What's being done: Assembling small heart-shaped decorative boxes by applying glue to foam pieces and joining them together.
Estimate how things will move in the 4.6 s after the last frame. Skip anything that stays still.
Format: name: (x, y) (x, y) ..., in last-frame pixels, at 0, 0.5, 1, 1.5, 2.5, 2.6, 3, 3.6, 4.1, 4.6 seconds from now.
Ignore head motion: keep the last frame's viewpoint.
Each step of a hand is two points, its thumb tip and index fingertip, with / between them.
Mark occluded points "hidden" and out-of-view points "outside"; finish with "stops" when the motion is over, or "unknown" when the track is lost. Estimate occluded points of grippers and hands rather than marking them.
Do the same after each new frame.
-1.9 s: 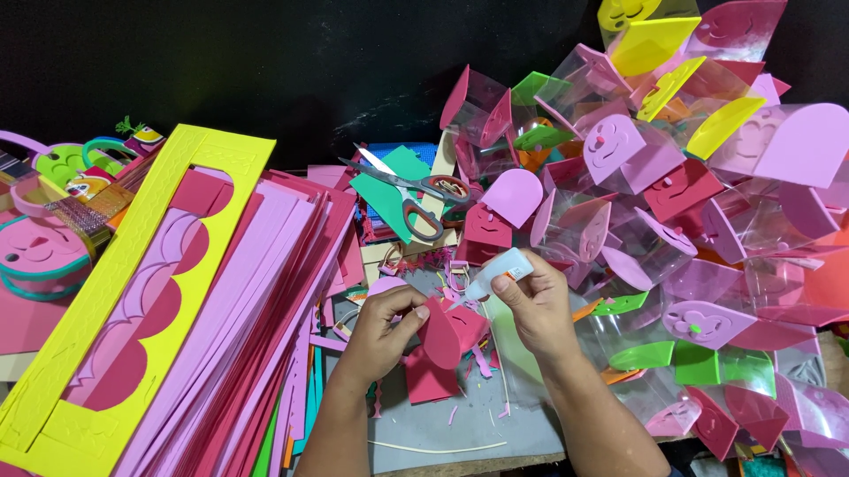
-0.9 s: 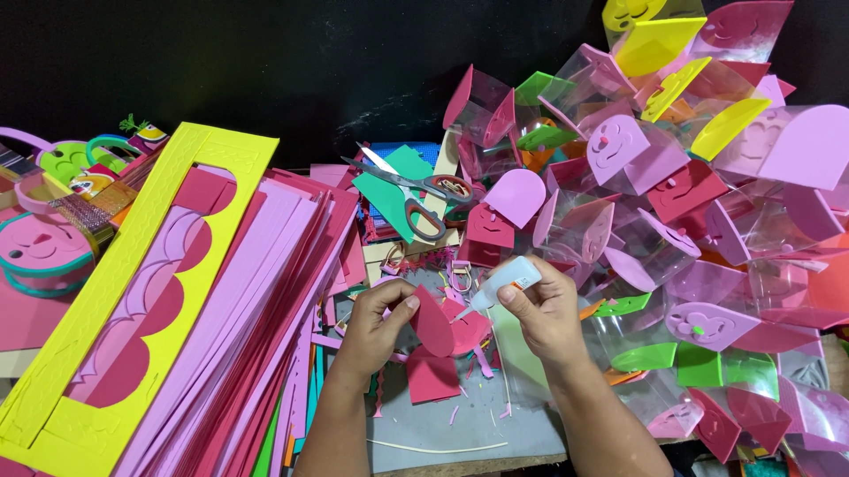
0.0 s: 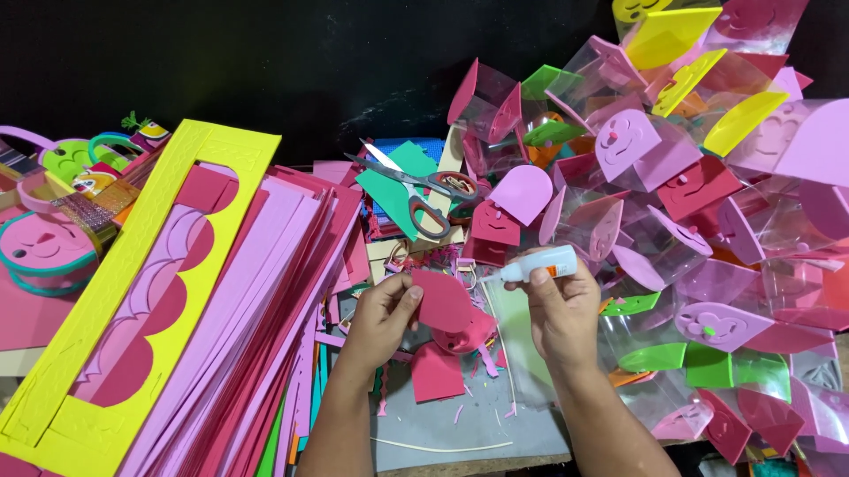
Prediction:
small white glue bottle: (539, 265) (534, 273) (531, 274) (533, 275) (533, 277) (531, 278) (532, 279) (536, 281) stops
right hand: (534, 267)/(530, 257) (526, 274)/(526, 259) (519, 275)/(520, 261) (521, 277)/(523, 260) (523, 280)/(527, 263) (520, 281)/(527, 263) (517, 281)/(524, 263) (521, 286)/(528, 270) stops

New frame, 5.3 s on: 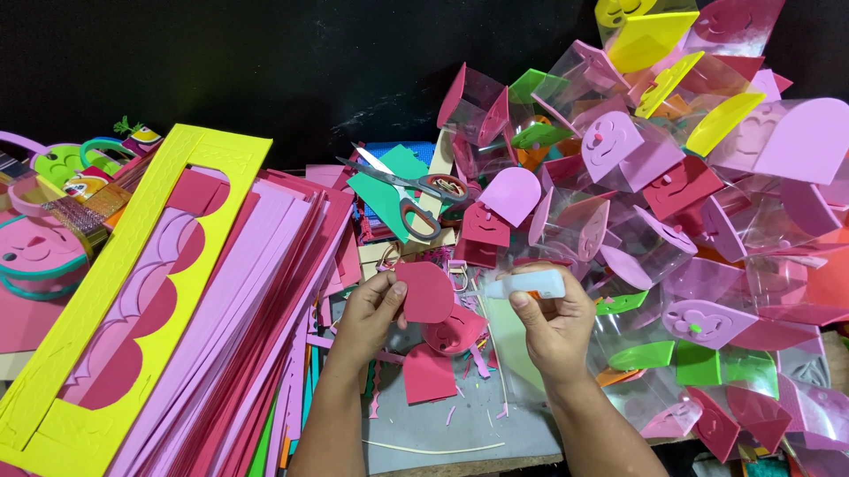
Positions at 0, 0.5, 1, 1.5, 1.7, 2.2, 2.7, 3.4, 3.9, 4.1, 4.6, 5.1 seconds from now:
plain red arch-shaped foam piece: (424, 291) (425, 285) (428, 287) (424, 284) (422, 282) (425, 285) (421, 276) stops
left hand: (403, 284)/(416, 297) (407, 288)/(417, 293) (410, 290)/(420, 296) (406, 287)/(414, 294) (405, 286)/(415, 295) (408, 289)/(417, 295) (408, 287)/(416, 279) (412, 291)/(420, 276) (407, 289)/(417, 274) (407, 288)/(418, 275) (414, 291)/(425, 280) (414, 292)/(424, 281)

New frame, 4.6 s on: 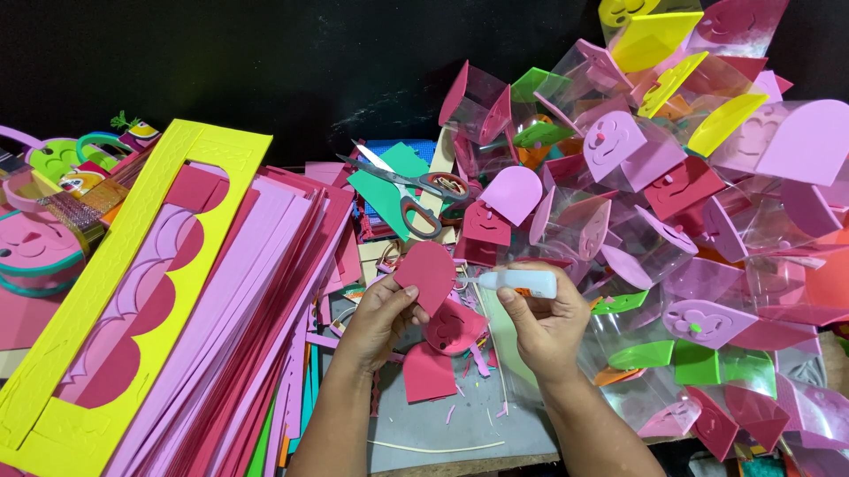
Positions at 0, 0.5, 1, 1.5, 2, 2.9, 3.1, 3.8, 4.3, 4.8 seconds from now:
small white glue bottle: (519, 282) (519, 285) (514, 288) (504, 295) (497, 301) (491, 304) (490, 306) (480, 312) (487, 307) (493, 302)
right hand: (504, 287)/(517, 269) (506, 288)/(518, 270) (496, 294)/(511, 277) (483, 300)/(498, 282) (476, 306)/(489, 289) (471, 309)/(485, 295) (470, 314)/(480, 297) (461, 320)/(470, 304) (468, 315)/(477, 299) (475, 307)/(485, 292)

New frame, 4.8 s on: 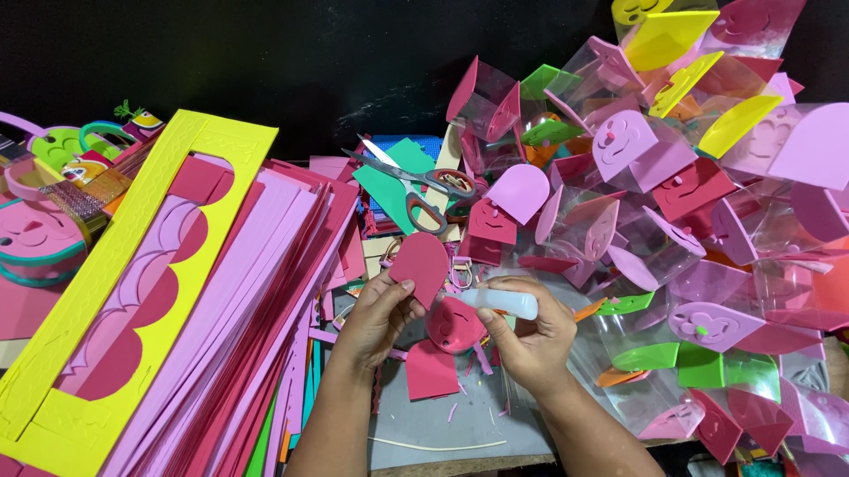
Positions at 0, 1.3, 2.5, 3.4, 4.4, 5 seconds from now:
plain red arch-shaped foam piece: (419, 268) (417, 265) (419, 268) (403, 256) (377, 253) (382, 258)
small white glue bottle: (499, 302) (491, 306) (499, 304) (494, 252) (428, 273) (428, 273)
left hand: (413, 283)/(417, 275) (410, 281)/(410, 276) (412, 283)/(414, 273) (392, 266)/(396, 263) (367, 256)/(371, 256) (368, 258)/(374, 257)
right hand: (481, 307)/(491, 292) (472, 313)/(481, 297) (481, 310)/(492, 293) (487, 263)/(506, 244) (494, 262)/(477, 253) (482, 331)/(475, 329)

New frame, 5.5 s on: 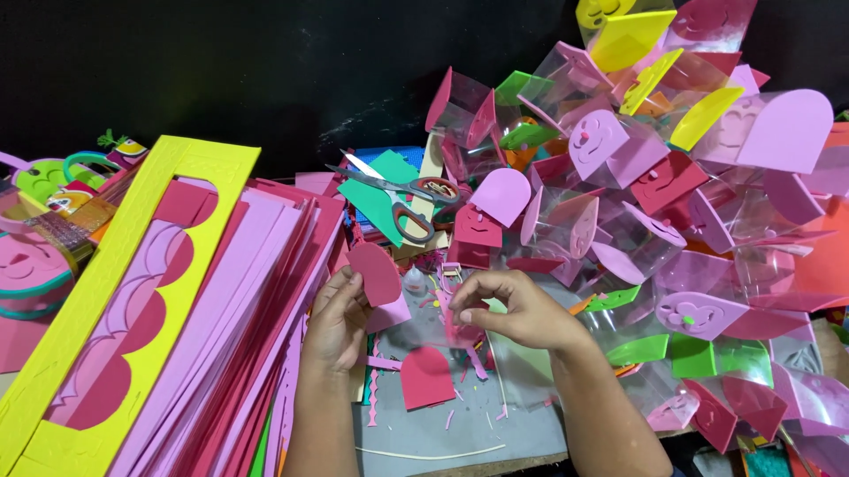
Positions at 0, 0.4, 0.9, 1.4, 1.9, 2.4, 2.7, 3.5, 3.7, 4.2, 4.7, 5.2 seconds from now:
plain red arch-shaped foam piece: (375, 273) (388, 282) (406, 295) (443, 364) (451, 354) (450, 359) (451, 359) (452, 359) (452, 360) (450, 361) stops
red foam face piece with clear plastic strip: (460, 322) (483, 354) (497, 346) (494, 353) (493, 360) stops
left hand: (357, 274)/(363, 275) (373, 279)/(371, 282) (383, 292)/(381, 290) (430, 339)/(424, 335) (432, 331)/(425, 329) (434, 334)/(427, 331) (435, 334)/(428, 332) (436, 334)/(429, 331) (437, 332)/(430, 330) (435, 333)/(429, 331) stops
right hand: (460, 317)/(448, 308) (465, 320)/(446, 304) (483, 307)/(476, 310) (476, 308)/(470, 307) (465, 310)/(453, 309) (455, 310)/(452, 309) (453, 312)/(450, 310) (451, 313)/(449, 311) (451, 313)/(449, 313) (451, 315)/(449, 314) (451, 321)/(447, 314) (451, 327)/(446, 315)

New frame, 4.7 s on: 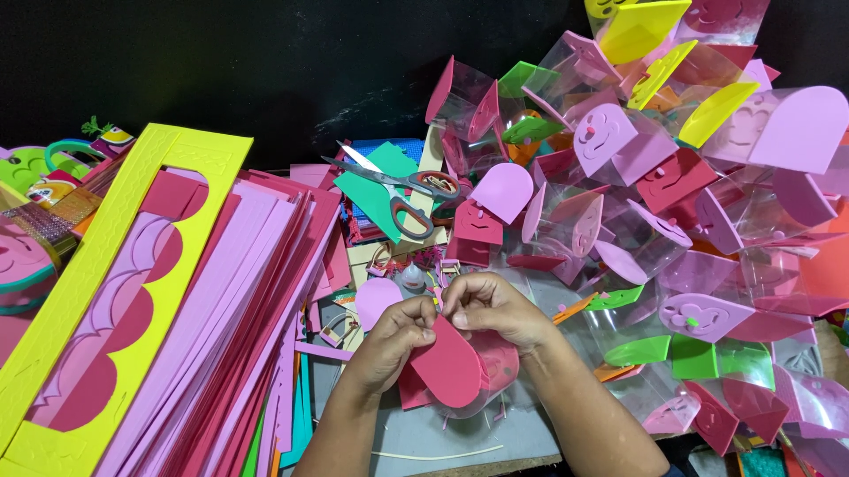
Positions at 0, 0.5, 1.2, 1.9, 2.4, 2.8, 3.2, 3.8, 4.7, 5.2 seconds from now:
plain red arch-shaped foam piece: (446, 362) (443, 362) (438, 357) (431, 343) (428, 338) (425, 334) (424, 330) (421, 324) (413, 319) (409, 312)
red foam face piece with clear plastic strip: (491, 360) (488, 360) (482, 351) (475, 337) (473, 333) (468, 324) (468, 322) (460, 320) (453, 315) (448, 315)
left hand: (430, 335)/(426, 332) (429, 333)/(425, 330) (428, 324)/(423, 325) (423, 318)/(415, 311) (418, 314)/(411, 309) (415, 310)/(409, 306) (413, 307)/(406, 304) (408, 301)/(401, 299) (400, 298)/(395, 298) (397, 292)/(391, 294)
right hand: (450, 319)/(446, 313) (451, 326)/(445, 313) (451, 326)/(444, 311) (449, 326)/(436, 300) (448, 325)/(431, 298) (446, 319)/(432, 299) (450, 320)/(431, 296) (447, 326)/(428, 292) (440, 331)/(428, 293) (439, 331)/(421, 286)

